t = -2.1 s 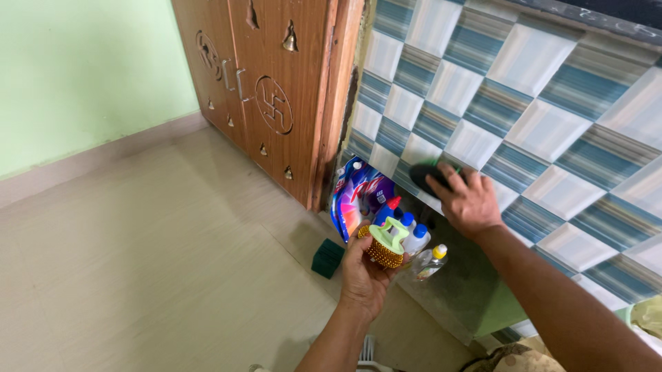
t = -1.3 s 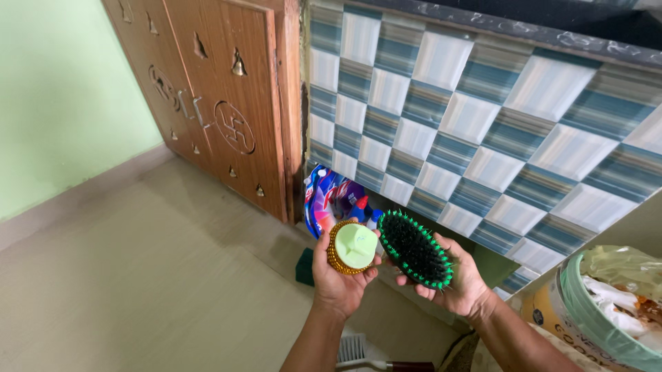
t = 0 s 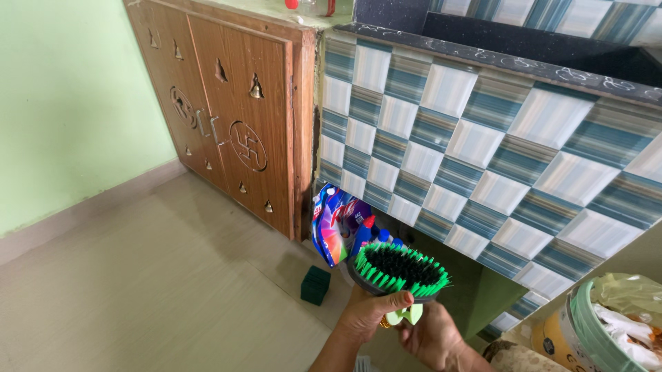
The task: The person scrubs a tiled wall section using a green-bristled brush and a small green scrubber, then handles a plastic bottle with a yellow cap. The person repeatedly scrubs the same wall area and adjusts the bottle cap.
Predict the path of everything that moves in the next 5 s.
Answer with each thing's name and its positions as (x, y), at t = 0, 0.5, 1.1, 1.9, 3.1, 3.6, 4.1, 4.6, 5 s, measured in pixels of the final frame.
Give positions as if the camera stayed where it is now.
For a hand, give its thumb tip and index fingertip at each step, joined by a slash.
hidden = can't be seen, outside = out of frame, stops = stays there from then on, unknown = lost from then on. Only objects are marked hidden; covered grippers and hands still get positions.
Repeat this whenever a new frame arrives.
black oval brush with green bristles: (399, 273) (406, 278) (342, 251) (378, 270) (361, 271) (352, 267) (353, 267) (366, 278) (393, 282)
gold scrubber with light green handle: (401, 314) (411, 325) (417, 290) (436, 258) (417, 222) (449, 191) (493, 110) (495, 155) (469, 220)
left hand: (413, 297)/(403, 258) (420, 312)/(405, 256) (339, 250)/(353, 237) (348, 255)/(391, 253) (327, 255)/(374, 250) (322, 252)/(362, 246) (324, 252)/(362, 247) (345, 259)/(373, 251) (366, 256)/(405, 254)
right hand: (416, 289)/(394, 298) (418, 283)/(378, 301) (441, 270)/(394, 283) (468, 270)/(426, 245) (411, 247)/(430, 182) (463, 203)/(434, 197) (485, 139)/(479, 113) (490, 172)/(478, 158) (485, 226)/(441, 220)

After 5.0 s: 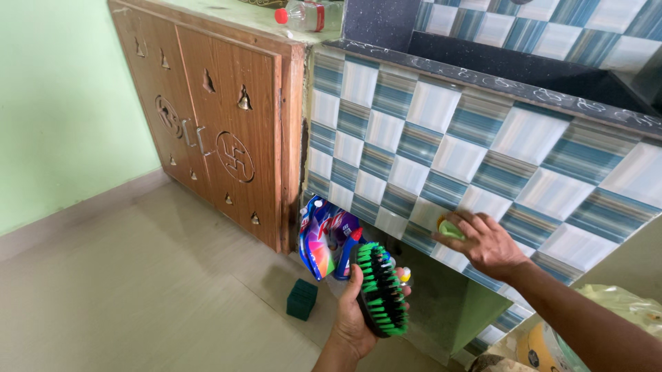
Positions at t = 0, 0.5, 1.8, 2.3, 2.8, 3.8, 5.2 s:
black oval brush with green bristles: (379, 289) (376, 288) (391, 232) (346, 126) (373, 119) (352, 175) (427, 284)
gold scrubber with light green handle: (450, 227) (396, 200) (469, 261) (463, 275) (459, 279) (474, 267) (453, 346)
left hand: (351, 263)/(390, 261) (344, 261)/(384, 258) (409, 250)/(373, 209) (366, 125)/(323, 116) (383, 137)/(350, 107) (364, 186)/(339, 170) (409, 262)/(436, 273)
right hand: (465, 233)/(424, 227) (421, 207)/(375, 201) (457, 279)/(479, 246) (456, 286)/(472, 263) (449, 287)/(469, 260) (478, 287)/(494, 259) (466, 368)/(433, 322)

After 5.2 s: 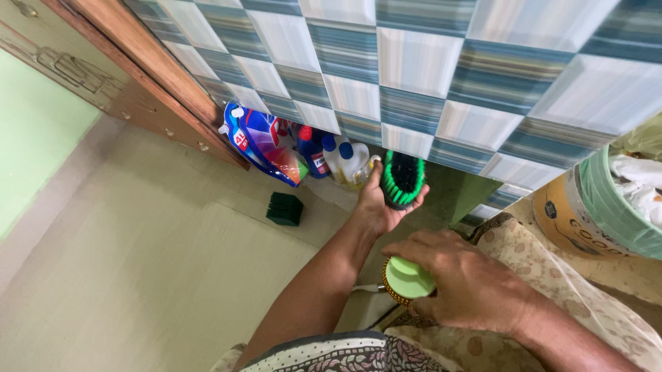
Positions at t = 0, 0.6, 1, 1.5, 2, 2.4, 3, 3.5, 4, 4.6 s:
black oval brush with green bristles: (402, 179) (328, 248) (303, 257) (261, 266) (263, 247) (261, 254) (295, 267) (401, 229) (410, 191) (407, 194)
gold scrubber with light green handle: (408, 279) (410, 238) (350, 241) (303, 263) (220, 347) (243, 319) (289, 278) (400, 217) (409, 182) (408, 186)
left hand: (374, 157)/(413, 161) (299, 224)/(342, 235) (269, 238)/(316, 233) (278, 255)/(269, 229) (264, 244)/(285, 230) (257, 249)/(281, 238) (279, 234)/(307, 239) (287, 228)/(300, 223) (309, 234)/(325, 232) (304, 236)/(322, 236)
right hand: (423, 304)/(383, 251) (396, 248)/(402, 192) (349, 236)/(382, 167) (337, 250)/(349, 185) (295, 318)/(278, 265) (288, 341)/(282, 251) (336, 283)/(336, 264) (406, 238)/(407, 236) (414, 202)/(416, 200) (410, 203)/(417, 206)

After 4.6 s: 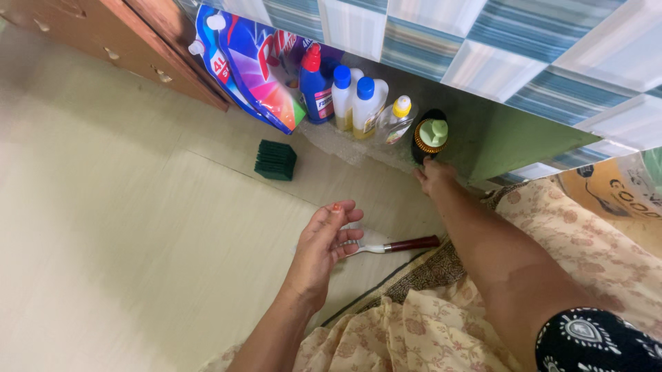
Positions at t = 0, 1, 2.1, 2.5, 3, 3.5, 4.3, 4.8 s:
clear plastic bottle with label: (394, 124) (377, 278) (357, 293) (358, 278) (364, 286) (379, 321) (368, 282) (379, 333)
yellow bottle cap with white nozzle: (401, 106) (394, 183) (362, 192) (386, 201) (407, 205) (427, 204) (403, 217) (431, 280)
small clear nozzle cover: hidden (396, 184) outside (478, 190) (427, 229) (448, 223) hidden hidden
left hand: (335, 208)/(353, 204) (373, 291)/(348, 216) (335, 332)/(345, 234) (359, 328)/(360, 224) (378, 335)/(376, 227) (377, 368)/(392, 245) outside/(379, 235) outside/(412, 296)
right hand: (426, 157)/(431, 159) (392, 217)/(385, 190) outside (491, 175)/(461, 150) (424, 254)/(401, 218) (464, 235)/(420, 202) (391, 305)/(393, 250) outside/(401, 347)

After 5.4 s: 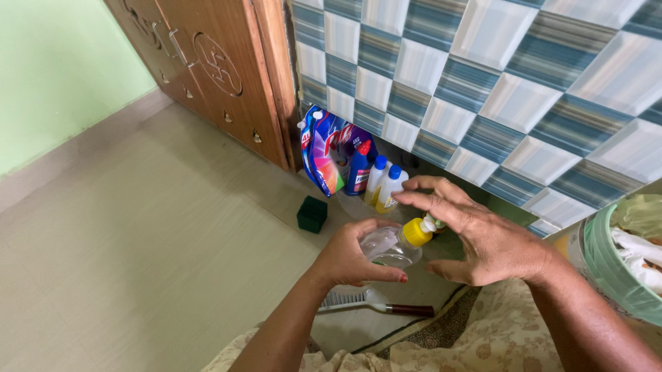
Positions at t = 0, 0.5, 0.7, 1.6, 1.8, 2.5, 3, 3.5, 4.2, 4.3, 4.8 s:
clear plastic bottle with label: (388, 249) (376, 251) (381, 243) (368, 232) (365, 233) (354, 233) (352, 228) (350, 229) (350, 229) (348, 229) (333, 214)
yellow bottle cap with white nozzle: (418, 231) (455, 201) (482, 166) (425, 216) (409, 230) (400, 226) (395, 219) (392, 219) (394, 221) (395, 224) (392, 218)
left hand: (400, 280)/(399, 231) (394, 279)/(392, 228) (391, 276)/(389, 223) (390, 267)/(382, 211) (389, 263)/(382, 209) (388, 260)/(378, 206) (384, 254)/(370, 201) (382, 254)/(369, 201) (382, 255)/(372, 203) (382, 254)/(372, 202) (370, 233)/(362, 194)
right hand: (412, 264)/(390, 209) (457, 220)/(444, 206) (476, 187)/(475, 162) (428, 241)/(413, 205) (413, 255)/(397, 219) (402, 245)/(392, 215) (392, 244)/(393, 187) (392, 231)/(394, 179) (391, 240)/(390, 196) (387, 236)/(391, 213) (388, 229)/(393, 203)

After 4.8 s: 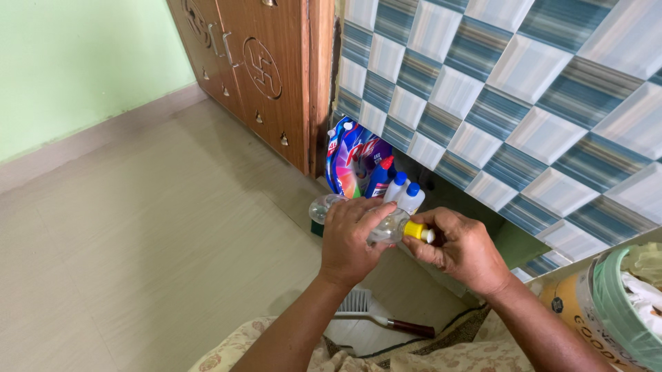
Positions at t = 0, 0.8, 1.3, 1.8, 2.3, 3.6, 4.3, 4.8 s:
clear plastic bottle with label: (360, 219) (354, 228) (353, 228) (411, 225) (425, 230) hidden (413, 214) (413, 214)
yellow bottle cap with white nozzle: (416, 231) (393, 227) (390, 229) (424, 220) (432, 214) (432, 203) stops
small clear nozzle cover: hidden (422, 218) (419, 221) (456, 207) hidden (436, 200) stops
white bottle with blue cap: (410, 199) (410, 199) (410, 199) (410, 199) (410, 199) (395, 222) (402, 252) (395, 263)
left hand: (393, 243)/(391, 204) (392, 250)/(383, 202) (395, 248)/(384, 202) (398, 239)/(371, 186) (377, 239)/(363, 200) (381, 255)/(369, 217) (424, 277)/(419, 233) (415, 300)/(420, 258)
right hand: (410, 242)/(418, 218) (424, 232)/(417, 211) (422, 229)/(414, 212) (441, 224)/(444, 201) (444, 222)/(439, 211) (411, 224)/(406, 212) (390, 250)/(419, 231) (414, 277)/(401, 253)

